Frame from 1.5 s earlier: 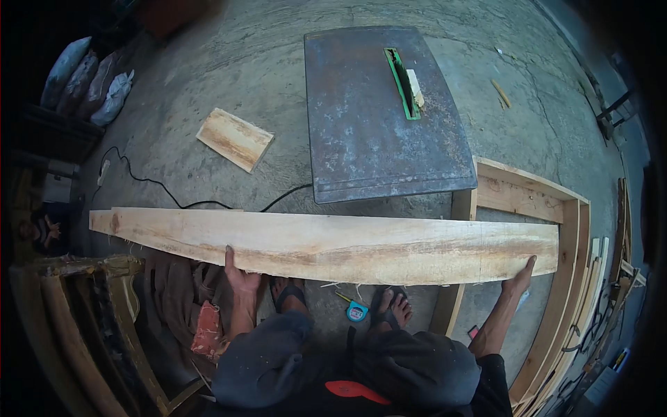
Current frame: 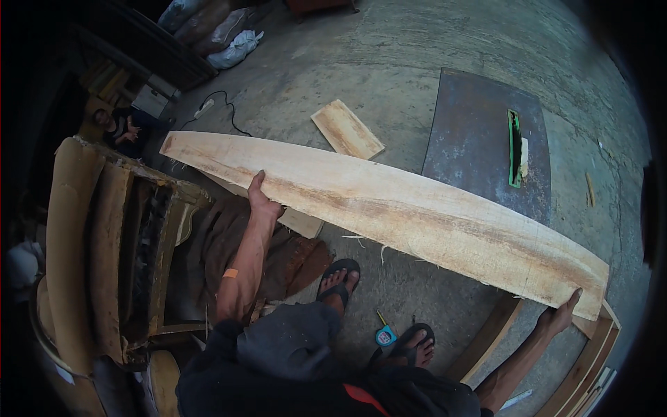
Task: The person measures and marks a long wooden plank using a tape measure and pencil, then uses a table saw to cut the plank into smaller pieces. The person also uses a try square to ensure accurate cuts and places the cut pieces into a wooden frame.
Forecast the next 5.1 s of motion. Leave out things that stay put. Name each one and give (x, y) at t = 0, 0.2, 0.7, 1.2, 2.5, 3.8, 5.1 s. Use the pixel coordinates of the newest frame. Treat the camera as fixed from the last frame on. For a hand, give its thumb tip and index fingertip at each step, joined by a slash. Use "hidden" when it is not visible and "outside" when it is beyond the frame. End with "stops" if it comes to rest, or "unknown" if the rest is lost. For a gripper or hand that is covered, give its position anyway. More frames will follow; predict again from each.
long wooden plank: (349, 195) (342, 194) (417, 214) (433, 212) (432, 201) stops
left hand: (262, 171)/(273, 166) (260, 172)/(271, 166) (250, 170)/(261, 167) (245, 169)/(255, 166) (247, 157)/(259, 153) (252, 158)/(264, 154) (260, 157)/(266, 153)
right hand: (579, 289)/(574, 285) (578, 289)/(571, 285) (575, 284)/(574, 279) (571, 272)/(570, 268) (569, 268)/(569, 265) (571, 265)/(568, 258) (577, 262)/(573, 254)

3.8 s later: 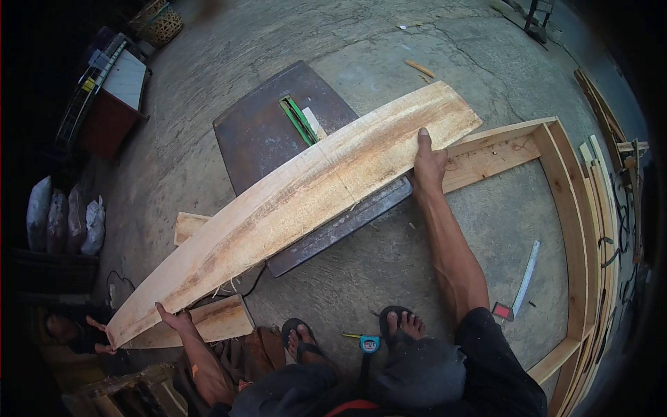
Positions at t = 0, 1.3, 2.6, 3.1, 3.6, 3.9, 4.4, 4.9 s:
long wooden plank: (266, 217) (266, 215) (264, 212) (246, 219) (251, 217) stops
left hand: (154, 302)/(162, 293) (158, 297)/(162, 291) (158, 294)/(163, 288) (236, 264)/(218, 238) (258, 263)/(236, 225) (257, 262)/(237, 224) unknown
right hand: (423, 132)/(420, 133) (425, 124)/(420, 125) (423, 117)/(423, 125) stops

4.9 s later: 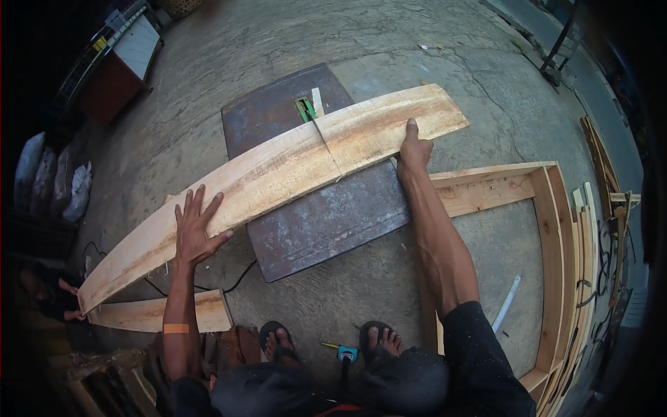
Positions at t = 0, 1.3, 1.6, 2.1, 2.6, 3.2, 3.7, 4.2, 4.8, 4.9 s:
left hand: (231, 238)/(219, 196) (233, 237)/(220, 195) (232, 239)/(218, 197) (231, 240)/(215, 198) (233, 239)/(217, 197) (234, 236)/(219, 195) (237, 235)/(221, 194) (258, 183)/(244, 167) (276, 188)/(266, 161) (277, 188)/(267, 160)
right hand: (408, 121)/(412, 134) (408, 123)/(406, 133) (398, 120)/(408, 127) (366, 96)/(378, 104) (366, 94)/(379, 103) (367, 92)/(380, 100) stops

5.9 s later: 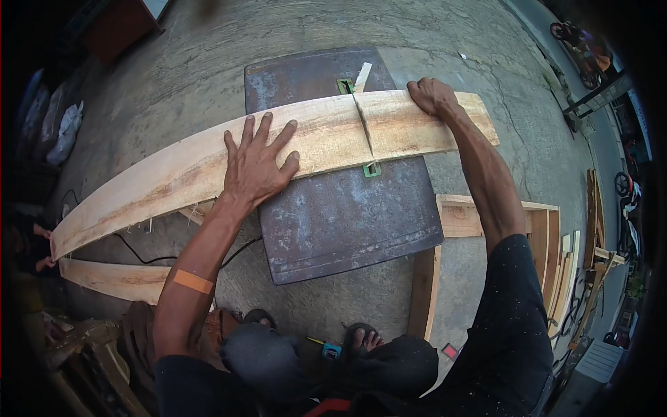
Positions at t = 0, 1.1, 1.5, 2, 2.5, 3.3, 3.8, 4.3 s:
long wooden plank: (219, 162) (214, 161) (218, 159) (219, 163) (222, 225) (219, 236) (222, 234) (194, 233)
short wooden plank piece: hidden (423, 120) (424, 120) (430, 127) (448, 208) (470, 239) (473, 279) (449, 362)
right hand: (412, 83)/(420, 91) (416, 83)/(425, 90) (418, 83)/(425, 89) (421, 86)/(430, 99) (448, 159)/(456, 175) (465, 175)/(473, 198) (490, 237)/(492, 243) (475, 355)/(467, 364)

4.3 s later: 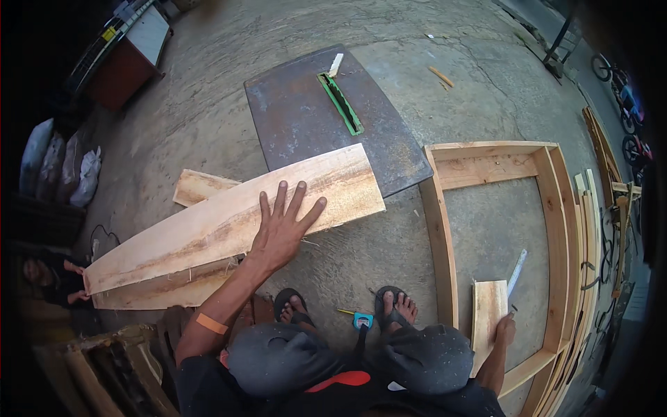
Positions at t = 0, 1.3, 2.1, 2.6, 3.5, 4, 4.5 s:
long wooden plank: (221, 226) (196, 290) stops
short wooden plank piece: (488, 323) (386, 272) (364, 240) (364, 240) hidden hidden hidden
short wooden board: (203, 188) (202, 198) (212, 216) (311, 296) (344, 254) (349, 251) (344, 244)
left hand: (294, 228)/(320, 200) (224, 214)/(214, 232) (210, 231)/(203, 222) (270, 347)/(291, 319) (298, 247)/(291, 238) (295, 241)/(290, 230) (303, 238)/(300, 230)
right hand: (512, 310)/(508, 323) (386, 234)/(406, 244) (380, 295)/(383, 289) (376, 261)/(380, 258) (394, 270)/(402, 259) (390, 272)/(400, 257) (396, 267)/(411, 234)

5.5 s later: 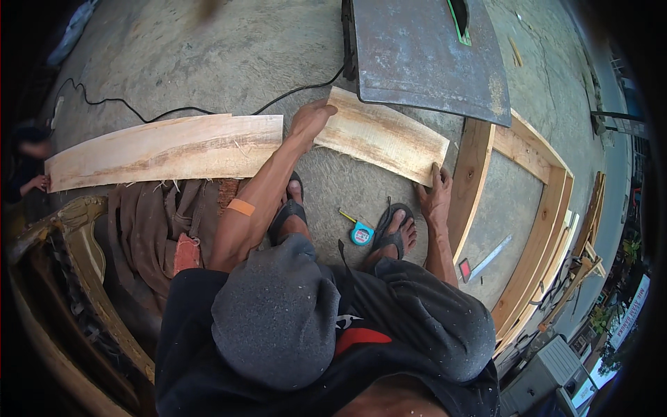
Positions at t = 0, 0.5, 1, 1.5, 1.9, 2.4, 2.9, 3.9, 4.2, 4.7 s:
short wooden board: (381, 137) (383, 136) (378, 135) (353, 127) (351, 129) (354, 134) (360, 140) (358, 137) (361, 139) (372, 141)
small dark pencil: (480, 279) (480, 279) (480, 279) (480, 279) (471, 276) (494, 239) (447, 150) (439, 171) (428, 176) (416, 190)
left hand: (334, 108)/(334, 102) (333, 118)/(325, 103) (319, 115)/(316, 103) (306, 111)/(300, 97) (323, 111)/(302, 87) (328, 127)/(295, 82) (336, 131)/(309, 82) stops
right hand: (418, 186)/(435, 164) (417, 186)/(432, 163) (420, 185)/(425, 165) (483, 237)/(490, 233) (468, 278)/(472, 275) (493, 241)/(492, 237) (443, 153)/(442, 151) (433, 181)/(433, 175) (424, 189)/(422, 184) (408, 181)/(409, 182)

